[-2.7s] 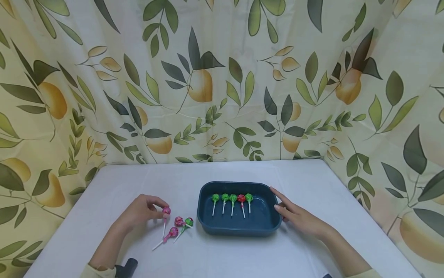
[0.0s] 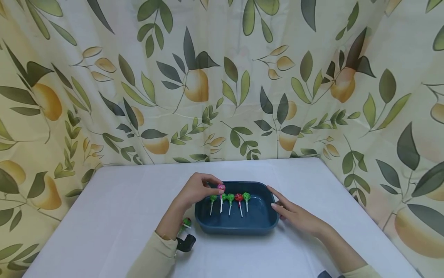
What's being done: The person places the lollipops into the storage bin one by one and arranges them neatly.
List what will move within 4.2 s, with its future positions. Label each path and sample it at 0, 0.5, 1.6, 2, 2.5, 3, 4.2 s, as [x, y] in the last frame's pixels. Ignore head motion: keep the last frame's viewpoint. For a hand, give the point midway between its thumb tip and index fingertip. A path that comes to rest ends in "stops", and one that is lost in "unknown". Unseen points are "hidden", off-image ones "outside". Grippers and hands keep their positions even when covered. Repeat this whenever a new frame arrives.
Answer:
pink lollipop: [221, 190] [233, 191] [251, 197] [254, 197] [254, 201] stops
left hand: [231, 188] [244, 188] [261, 193] [262, 193] [263, 196] [264, 196] [261, 188]

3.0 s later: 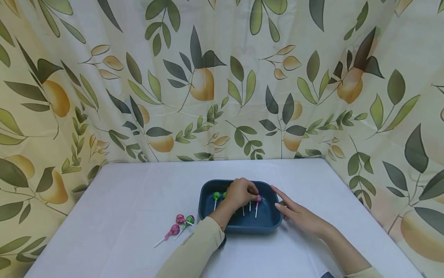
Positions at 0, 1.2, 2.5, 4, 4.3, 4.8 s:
left hand: [267, 196] [265, 188] [219, 190] [188, 214] [190, 216] [190, 218]

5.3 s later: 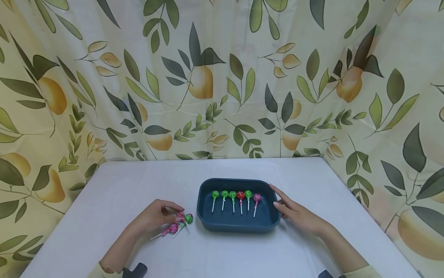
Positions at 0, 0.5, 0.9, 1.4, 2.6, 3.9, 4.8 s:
pink lollipop: [182, 217] [181, 218] [180, 217] [177, 210] [191, 194] [217, 201] [218, 207]
left hand: [190, 215] [190, 216] [188, 215] [184, 207] [199, 191] [226, 197] [228, 204]

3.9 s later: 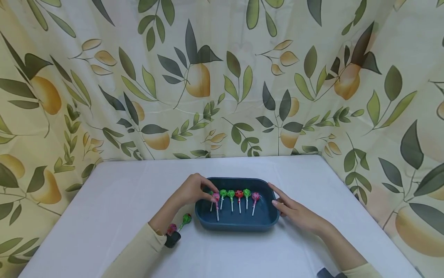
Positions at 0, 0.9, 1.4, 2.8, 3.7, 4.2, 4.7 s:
left hand: [225, 196] [226, 202] [228, 204] [226, 201] [218, 196] [203, 197] [188, 213]

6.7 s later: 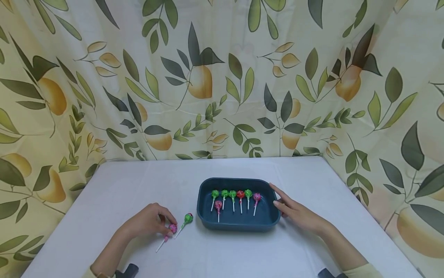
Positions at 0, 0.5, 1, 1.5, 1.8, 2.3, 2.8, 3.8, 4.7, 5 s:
pink lollipop: [171, 230] [170, 224] [169, 211] [175, 198] [182, 195] [193, 191] [205, 191] [223, 199] [230, 205] [230, 207]
left hand: [183, 230] [182, 222] [180, 208] [187, 196] [193, 192] [204, 188] [215, 188] [234, 196] [240, 202] [240, 205]

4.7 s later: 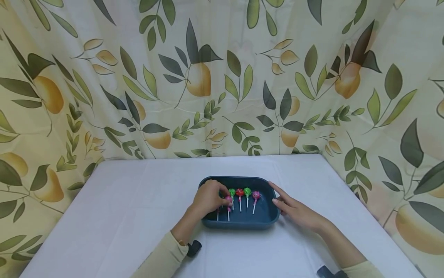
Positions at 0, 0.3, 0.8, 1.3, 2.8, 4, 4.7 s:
left hand: [239, 201] [239, 203] [240, 203] [240, 201] [216, 195] [194, 211] [195, 216]

